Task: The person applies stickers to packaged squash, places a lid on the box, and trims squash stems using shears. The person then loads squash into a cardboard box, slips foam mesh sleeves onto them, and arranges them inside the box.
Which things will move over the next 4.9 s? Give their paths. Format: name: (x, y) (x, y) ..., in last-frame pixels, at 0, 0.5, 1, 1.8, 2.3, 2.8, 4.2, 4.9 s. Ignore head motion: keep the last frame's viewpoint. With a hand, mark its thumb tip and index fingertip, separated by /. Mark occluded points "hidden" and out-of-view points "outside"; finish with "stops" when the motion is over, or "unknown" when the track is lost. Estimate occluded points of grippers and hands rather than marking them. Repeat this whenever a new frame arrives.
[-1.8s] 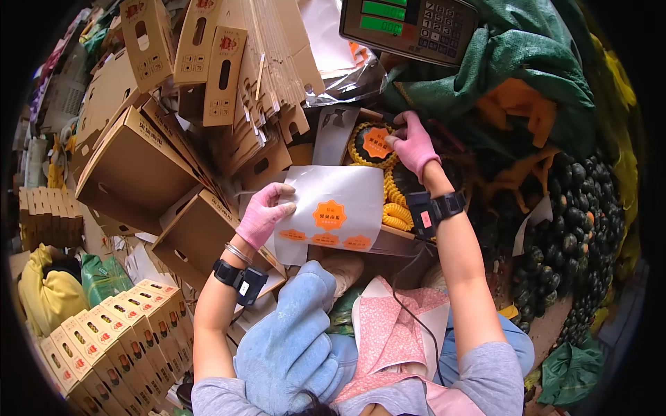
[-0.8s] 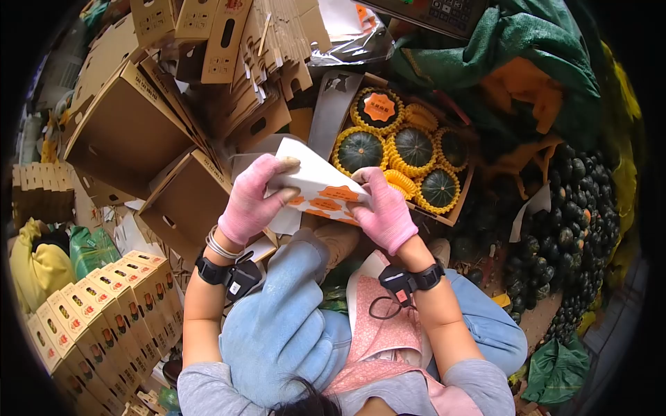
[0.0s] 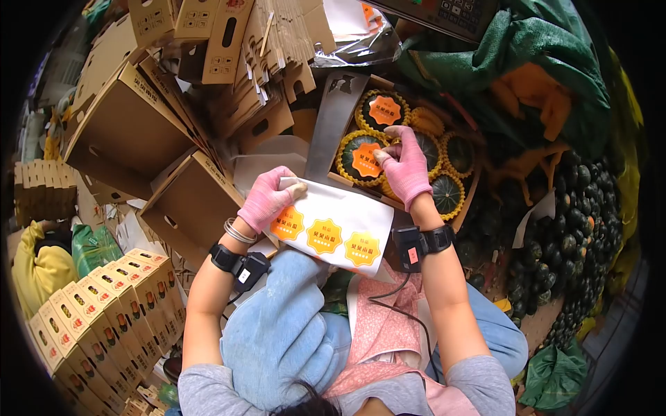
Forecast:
white sticker backing sheet: (333, 224) (330, 231) (336, 209) (340, 233) (350, 235) (345, 230) (357, 234) (330, 235)
orange sticker: (362, 249) (357, 257) (371, 237) (389, 231) (423, 152) stops
orange sticker: (324, 236) (320, 243) (328, 229) (346, 223) (358, 226) (359, 227) (447, 196) (447, 197)
orange sticker: (287, 222) (285, 229) (287, 222) (300, 220) (321, 207) (321, 208) (343, 211) (335, 212)
left hand: (304, 187)/(300, 186) (300, 193)/(298, 194) (289, 173)/(289, 168) (294, 211)/(295, 206) (321, 202)/(328, 198) (323, 217)/(331, 201) (340, 222)/(347, 204) (326, 194)/(339, 205)
right hand: (377, 151)/(385, 132) (369, 159)/(357, 148) (369, 252)/(377, 216) (399, 246)/(402, 228) (433, 151)/(449, 140) (430, 178)/(441, 168) (448, 195)/(464, 181) (338, 220)/(348, 195)

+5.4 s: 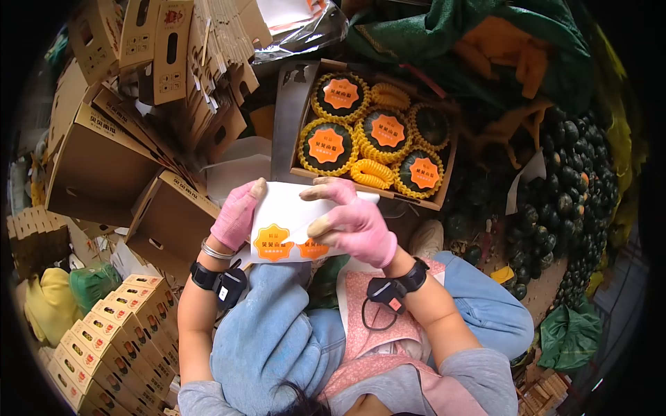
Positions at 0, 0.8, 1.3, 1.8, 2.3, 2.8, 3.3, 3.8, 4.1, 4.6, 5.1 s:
white sticker backing sheet: (297, 220) (262, 191) (246, 217) (229, 244) stops
orange sticker: (362, 169) (435, 123) (435, 123) (435, 126) (435, 126) hidden hidden hidden hidden hidden hidden
printed cardboard box lid: (177, 220) (177, 220) (177, 220) (171, 225) (191, 126) (482, 268) (491, 181) (394, 152) (367, 140) (361, 152) (355, 157)
left hand: (261, 181)/(277, 192) (227, 157)/(223, 153) (228, 173)/(206, 156) (152, 210)/(158, 213) (159, 301)/(152, 245) (317, 306)/(350, 270) (310, 131)/(302, 109) (277, 157)/(268, 141) (287, 90)/(285, 85) (296, 82)/(296, 116) (293, 104)/(293, 125)
right hand: (318, 247)/(313, 236) (433, 121)/(449, 105) (433, 118)/(436, 110) (346, 208)/(341, 194) (363, 281)/(372, 173) (558, 285)/(605, 191) (552, 231)/(544, 196) (483, 207)/(463, 181) (474, 189)/(454, 181) (469, 195)/(439, 189) (452, 184)/(430, 172)

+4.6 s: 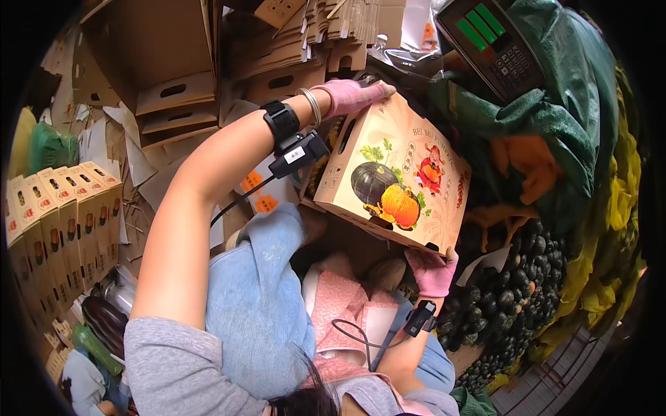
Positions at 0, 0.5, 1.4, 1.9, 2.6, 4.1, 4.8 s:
printed cardboard box lid: (401, 172) (392, 173) (393, 177) (395, 175) (499, 369) hidden hidden
cardboard box of sleeved squash: (317, 172) (344, 183) (390, 203) (399, 191) hidden hidden hidden
left hand: (392, 89)/(360, 112) (376, 103)/(354, 117) (343, 192)/(335, 204) (365, 181)/(378, 141) (213, 295)/(216, 120) unknown
right hand: (453, 248)/(428, 234) (444, 235)/(428, 218) (442, 236)/(427, 221) (444, 200)/(460, 188) (416, 334)/(435, 222) unknown

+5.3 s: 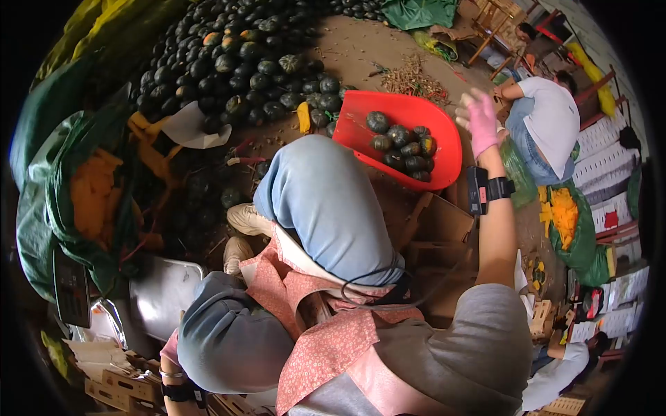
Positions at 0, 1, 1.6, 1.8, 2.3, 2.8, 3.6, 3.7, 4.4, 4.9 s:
open brown cardboard box: hidden hidden hidden hidden (412, 49) (140, 103) (153, 280) stops
pruning shears: hidden hidden hidden hidden hidden hidden (234, 159) (237, 154) (283, 112) (278, 107)
blank white paper sheet: (194, 128) (194, 128) (194, 128) (194, 128) (194, 128) (194, 128) (194, 128) (194, 128) (198, 151) (197, 123)
left hand: (189, 342)/(189, 328) (186, 329)/(199, 326) (193, 322)/(212, 320) (194, 321)/(214, 319) (175, 305)/(151, 277) (137, 176)/(138, 153) (110, 242)/(105, 237) (103, 101)/(107, 110) (210, 169)/(204, 167) (202, 135)/(202, 135)
right hand: (463, 94)/(468, 90) (456, 310)/(444, 263) (453, 281)/(454, 275) (457, 278)/(456, 271) (437, 17)/(427, 4) (153, 57)/(144, 52) (251, 159)/(244, 145) (254, 153)/(247, 141) (280, 127)/(284, 127) (271, 127)/(271, 122)

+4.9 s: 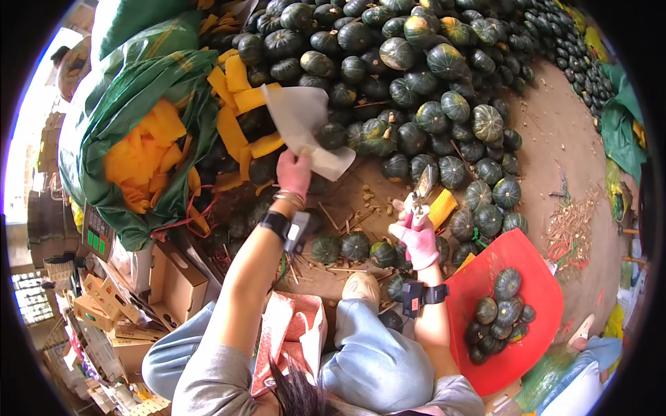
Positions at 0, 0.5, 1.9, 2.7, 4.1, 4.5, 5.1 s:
pruning shears: (421, 203) (538, 240) (379, 230) (352, 246) (423, 176) (376, 190) (333, 230)
blank white paper sheet: (307, 127) (538, 179) (525, 131) stops
dark green squash: (379, 136) (379, 136) (315, 232) (307, 250) (150, 258) (168, 266) (161, 290)
dark green squash: (395, 166) (395, 166) (395, 166) (395, 166) (395, 166) (364, 193) (315, 235)
left hand: (305, 149)/(306, 146) (382, 149)/(356, 118) (296, 235)/(309, 202) (285, 225)/(319, 223) (162, 250)/(142, 251) (164, 262)/(156, 260) (280, 232)/(289, 214)
right hand: (392, 226)/(399, 213) (508, 215)/(511, 211) (366, 254)/(381, 223) (374, 258)/(374, 222) (416, 196)/(431, 188) (375, 206)/(386, 179) (327, 257)/(331, 222)

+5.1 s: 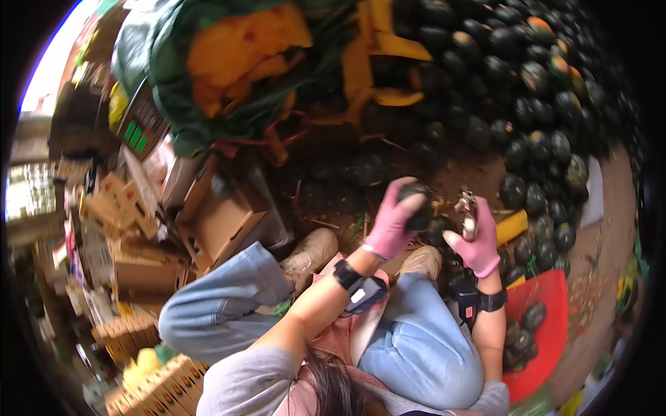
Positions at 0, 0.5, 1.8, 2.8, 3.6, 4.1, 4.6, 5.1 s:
pruning shears: (467, 211) (445, 224) (397, 236) (460, 217) (484, 188) (455, 187) (438, 206) (487, 207)
dark green squash: (415, 206) (416, 204) (214, 168) hidden (211, 188) stops
dark green squash: hidden hidden hidden (240, 183) (229, 212) stops
dark green squash: hidden hidden hidden hidden hidden (434, 202) (422, 202) (418, 207)
left hand: (417, 193)/(418, 177) (407, 185)/(428, 174) (220, 175)/(205, 161) (253, 175)/(234, 167) (436, 230)/(436, 209) (421, 190)/(425, 199) (418, 177)/(420, 197) (419, 198)/(419, 193)
right hand: (447, 235)/(462, 203) (445, 240)/(463, 215) (415, 246)/(418, 214) (454, 226)/(468, 217) (486, 199)/(499, 179) (448, 199)/(462, 184) (436, 222)/(446, 195) (464, 238)/(458, 202)

